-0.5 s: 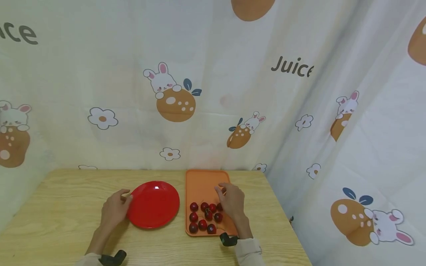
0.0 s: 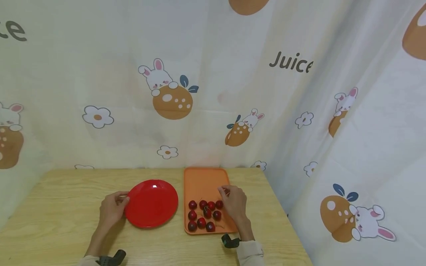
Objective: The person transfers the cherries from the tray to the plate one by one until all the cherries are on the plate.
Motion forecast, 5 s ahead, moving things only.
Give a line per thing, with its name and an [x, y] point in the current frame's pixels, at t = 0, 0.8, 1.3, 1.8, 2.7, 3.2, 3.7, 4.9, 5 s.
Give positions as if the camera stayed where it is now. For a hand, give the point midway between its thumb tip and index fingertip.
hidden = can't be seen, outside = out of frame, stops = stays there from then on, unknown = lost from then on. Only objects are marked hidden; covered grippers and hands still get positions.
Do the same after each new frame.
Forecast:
right hand: [226, 185] [233, 193] [235, 199] [234, 207] [230, 216] [229, 217] [230, 217] [231, 212] [231, 211]

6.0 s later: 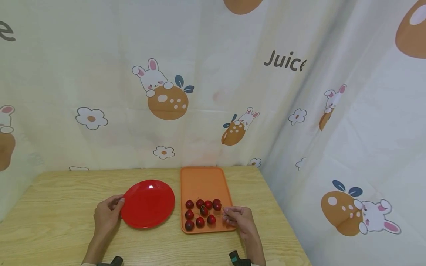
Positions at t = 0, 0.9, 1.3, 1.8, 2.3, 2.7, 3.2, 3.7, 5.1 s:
pair of red cherries joined at the stem: [214, 213] [210, 206] [207, 205] [201, 205] [198, 204] [193, 202] [189, 201] [184, 199] [167, 198]
right hand: [231, 206] [225, 200] [222, 198] [218, 198] [214, 197] [209, 195] [206, 193] [202, 192] [186, 190]

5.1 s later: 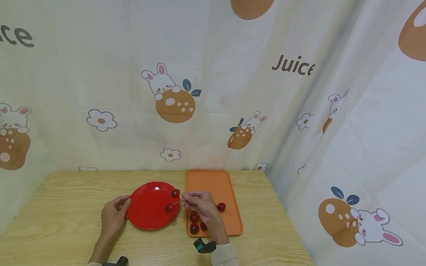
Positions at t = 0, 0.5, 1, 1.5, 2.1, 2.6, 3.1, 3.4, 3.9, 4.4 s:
pair of red cherries joined at the stem: [172, 201] [167, 202] [163, 203] [159, 204] [155, 204] [151, 202] [147, 203] [145, 204] [143, 206] [141, 208]
right hand: [191, 193] [186, 194] [183, 195] [179, 195] [174, 194] [170, 192] [166, 192] [164, 193] [161, 194] [160, 196]

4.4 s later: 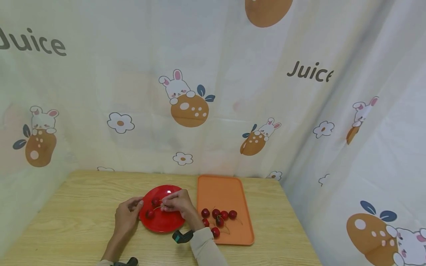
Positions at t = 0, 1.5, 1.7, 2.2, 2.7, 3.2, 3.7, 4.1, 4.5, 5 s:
right hand: [171, 198] [170, 199] [171, 199] [173, 199] [177, 199] [185, 195] [201, 195] [213, 194] [227, 195] [235, 198]

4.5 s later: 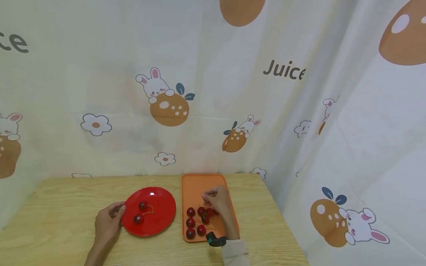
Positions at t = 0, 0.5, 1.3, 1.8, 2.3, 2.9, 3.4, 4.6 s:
right hand: [211, 192] [219, 195] [222, 206] [222, 213] [220, 219] [218, 221] [219, 221] [221, 218]

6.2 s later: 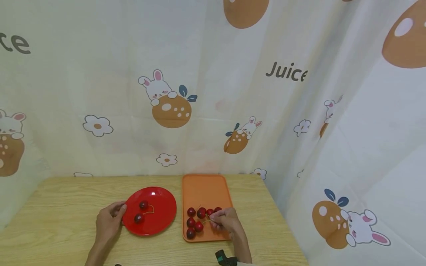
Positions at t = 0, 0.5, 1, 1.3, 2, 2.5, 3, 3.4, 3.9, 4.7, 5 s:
pair of red cherries joined at the stem: [200, 220] [198, 218] [194, 217] [192, 215] [188, 216] [187, 214] [182, 213] [179, 212] [174, 212] [166, 213] [163, 214]
right hand: [218, 215] [215, 213] [212, 212] [211, 210] [207, 211] [206, 208] [200, 208] [198, 207] [193, 206] [185, 205] [183, 206]

